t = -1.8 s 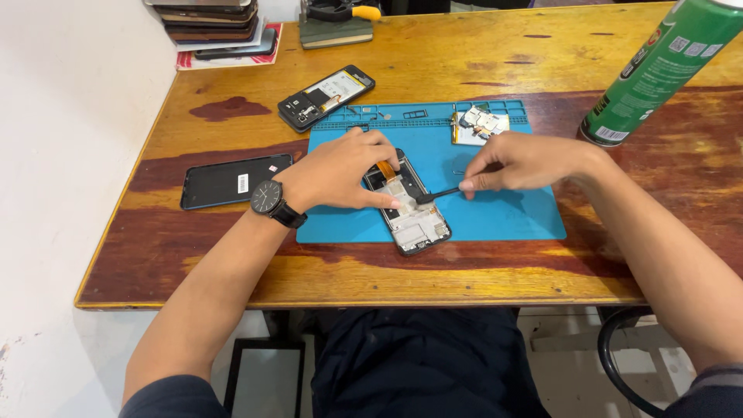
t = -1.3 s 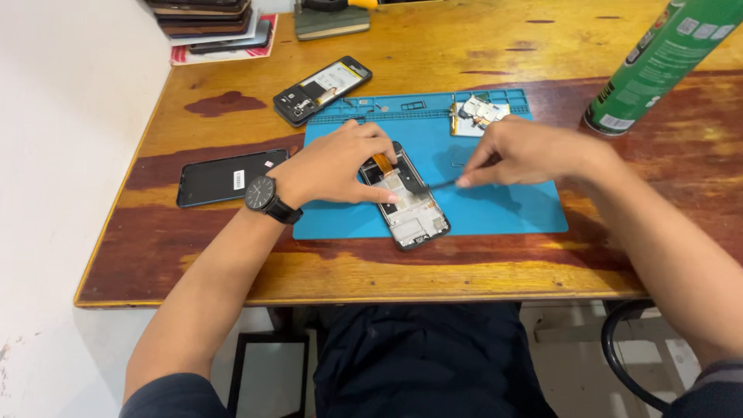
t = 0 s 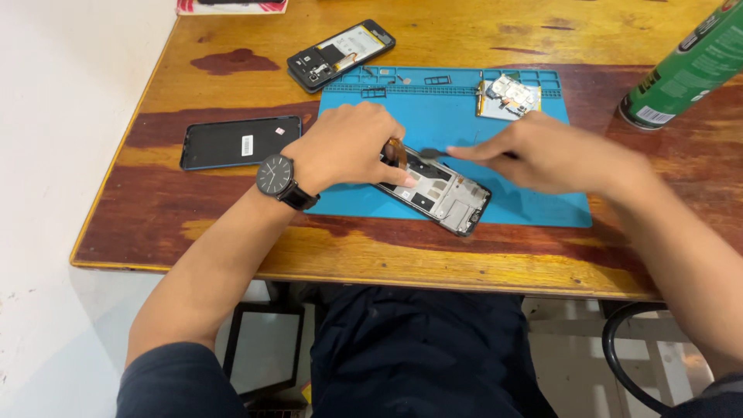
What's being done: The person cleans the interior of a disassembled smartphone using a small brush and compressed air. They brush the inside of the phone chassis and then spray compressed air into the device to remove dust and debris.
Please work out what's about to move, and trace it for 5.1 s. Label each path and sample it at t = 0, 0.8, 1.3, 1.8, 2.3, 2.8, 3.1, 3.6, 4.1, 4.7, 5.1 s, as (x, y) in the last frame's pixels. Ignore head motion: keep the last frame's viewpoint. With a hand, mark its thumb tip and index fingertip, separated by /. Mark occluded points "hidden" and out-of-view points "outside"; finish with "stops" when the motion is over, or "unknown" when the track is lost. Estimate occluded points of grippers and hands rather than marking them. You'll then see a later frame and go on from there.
open smartphone chassis with orange flex cable: (430, 189) (423, 190) (426, 188) (425, 188) (423, 188) (414, 186) stops
small black cleaning brush: (469, 154) (446, 174) (468, 166) (480, 168) (455, 165) (445, 166) (433, 157) (455, 165) (453, 161) (431, 160) (430, 163)
left hand: (404, 186)/(384, 159) (403, 192)/(377, 162) (399, 190)/(378, 165) (398, 190)/(374, 162) (400, 190)/(372, 161) (392, 187)/(366, 160) (389, 186)/(367, 155) (386, 186)/(362, 158) (387, 188)/(359, 160) (378, 160)/(366, 151) (383, 180)/(360, 165)
right hand: (482, 171)/(440, 155) (471, 180)/(430, 166) (483, 174)/(447, 163) (495, 176)/(457, 169) (493, 172)/(442, 161) (474, 173)/(430, 160) (469, 168)/(420, 152) (487, 161)/(437, 161) (492, 168)/(447, 158) (462, 171)/(416, 152) (455, 170)/(413, 154)

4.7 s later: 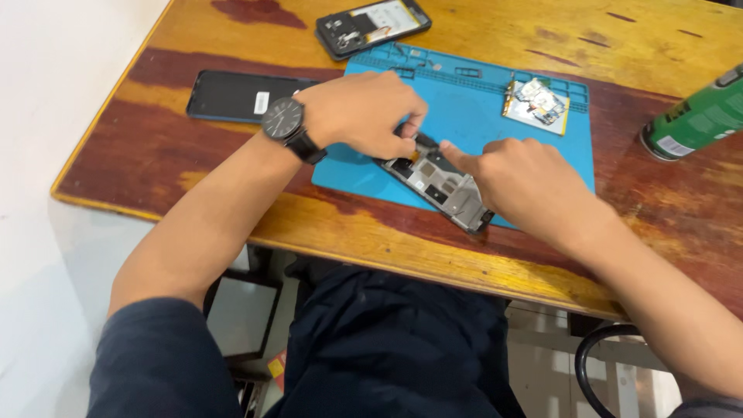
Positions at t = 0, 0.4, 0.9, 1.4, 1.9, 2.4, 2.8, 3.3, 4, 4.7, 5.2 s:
small black cleaning brush: (461, 158) (459, 162) (473, 163) (474, 160) (460, 157) (476, 165) (477, 171) (493, 165) (474, 151) (487, 161) (473, 160)
left hand: (406, 148)/(394, 136) (409, 169)/(386, 149) (408, 191)/(368, 148) (405, 157)/(391, 137) (411, 164)/(391, 138) (416, 159)/(386, 144) (413, 156)/(384, 144) (408, 154)/(384, 146) (411, 155)/(388, 148) stops
right hand: (490, 176)/(446, 148) (483, 172)/(444, 149) (495, 176)/(454, 160) (497, 175)/(458, 157) (491, 176)/(444, 146) (490, 177)/(461, 160) (494, 181)/(463, 165) (510, 179)/(481, 166) (477, 159)/(493, 161) (491, 166)/(505, 166) (475, 165)/(495, 170)

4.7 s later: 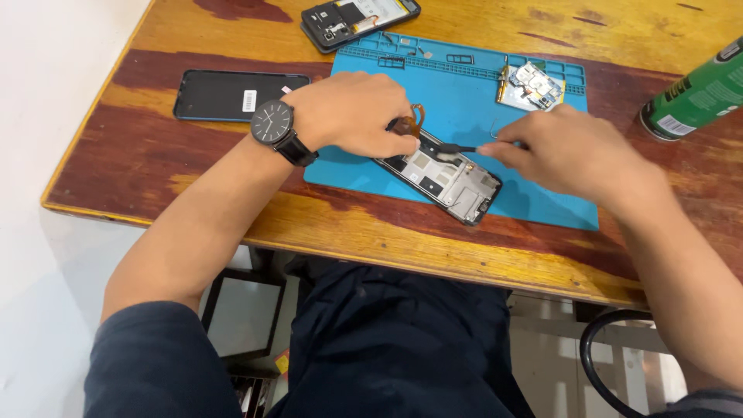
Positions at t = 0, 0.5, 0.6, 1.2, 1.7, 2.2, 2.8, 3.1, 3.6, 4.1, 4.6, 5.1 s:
small black cleaning brush: (483, 149) (469, 148) (482, 157) (485, 156) (478, 160) (496, 164) (476, 151) (471, 133) (423, 157) (466, 124) (470, 139) (462, 165)
left hand: (405, 146)/(382, 139) (409, 147)/(387, 139) (408, 148)/(383, 140) (414, 152)/(386, 141) (420, 147)/(392, 139) (417, 146)/(394, 137) (415, 146)/(387, 136) (407, 144)/(381, 133) (405, 146)/(389, 137) (402, 140)/(397, 132) (402, 140)/(399, 124) (398, 140)/(392, 125)
right hand: (487, 154)/(501, 153) (470, 153)/(492, 157) (483, 161)/(502, 163) (477, 162)/(501, 164) (473, 167)/(505, 170) (489, 172)/(517, 171) (475, 161)/(493, 157) (469, 158)/(476, 141) (432, 162)/(423, 150) (468, 131)/(486, 125) (481, 150)/(475, 145) (481, 169)/(474, 161)

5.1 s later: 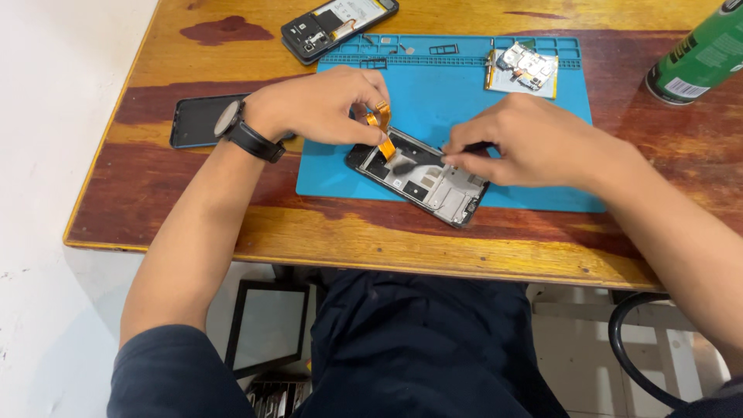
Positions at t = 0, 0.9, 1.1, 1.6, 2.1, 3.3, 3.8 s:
open smartphone chassis with orange flex cable: (418, 176) (415, 181) (412, 179) (436, 113) (464, 46) (449, 70) (447, 64)
small black cleaning brush: (443, 157) (437, 148) (448, 135) (449, 114) (505, 77) (532, 36) (545, 31)
left hand: (378, 140)/(373, 125) (379, 141)/(378, 122) (380, 140)/(383, 126) (398, 99)/(388, 89) (395, 85)/(389, 75) (400, 49)/(396, 52) (393, 33)/outside
right hand: (463, 158)/(456, 151) (449, 151)/(452, 144) (439, 199)/(466, 142) (460, 168)/(477, 87) (537, 58)/(539, 50) (499, 51)/(505, 66) (499, 47)/(499, 52)

